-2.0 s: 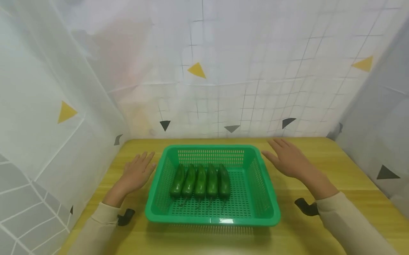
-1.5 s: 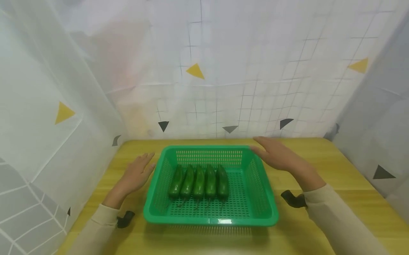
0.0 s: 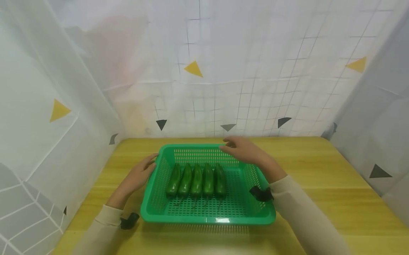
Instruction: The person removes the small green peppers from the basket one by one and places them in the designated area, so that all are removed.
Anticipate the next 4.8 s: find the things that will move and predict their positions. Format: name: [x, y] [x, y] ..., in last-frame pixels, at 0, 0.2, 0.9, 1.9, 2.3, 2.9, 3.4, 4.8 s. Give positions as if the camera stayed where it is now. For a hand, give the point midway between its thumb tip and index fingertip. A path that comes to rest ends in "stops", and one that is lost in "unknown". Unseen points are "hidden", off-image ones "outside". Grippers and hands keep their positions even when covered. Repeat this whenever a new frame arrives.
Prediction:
small green pepper: [220, 181] [220, 181] [220, 181] [220, 181] [220, 181] [219, 181] [221, 178] [225, 166]
right hand: [225, 145] [223, 147] [223, 155] [226, 172] [226, 173] [225, 174] [225, 172] [226, 156]

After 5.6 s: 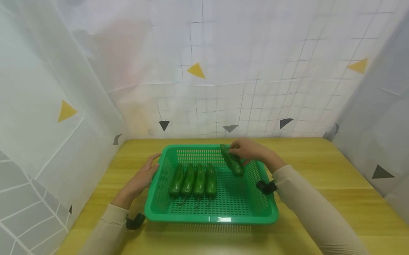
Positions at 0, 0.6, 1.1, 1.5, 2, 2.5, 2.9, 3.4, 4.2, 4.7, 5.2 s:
small green pepper: [233, 161] [240, 157] [249, 153] [254, 151] [262, 154] [269, 155] [273, 161] [270, 169] [269, 176] stops
right hand: [234, 152] [241, 149] [250, 144] [256, 143] [264, 145] [270, 146] [276, 152] [273, 161] [268, 169] [267, 169] [271, 162]

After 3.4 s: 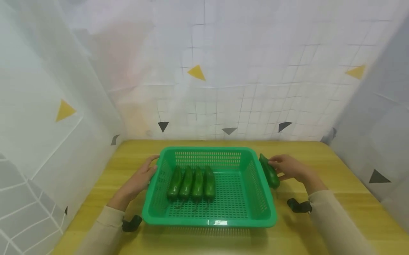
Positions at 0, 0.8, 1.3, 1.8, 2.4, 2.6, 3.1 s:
small green pepper: [269, 172] [268, 179] stops
right hand: [271, 164] [266, 172] [265, 172] [270, 165] [264, 152] [263, 146] [254, 138]

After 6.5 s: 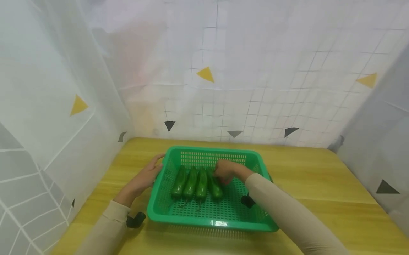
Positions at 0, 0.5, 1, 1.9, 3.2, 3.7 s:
small green pepper: [215, 186] [215, 186] [217, 180] [222, 169] [233, 164] [237, 161]
right hand: [219, 178] [217, 177] [220, 170] [224, 159] [236, 155] [240, 151]

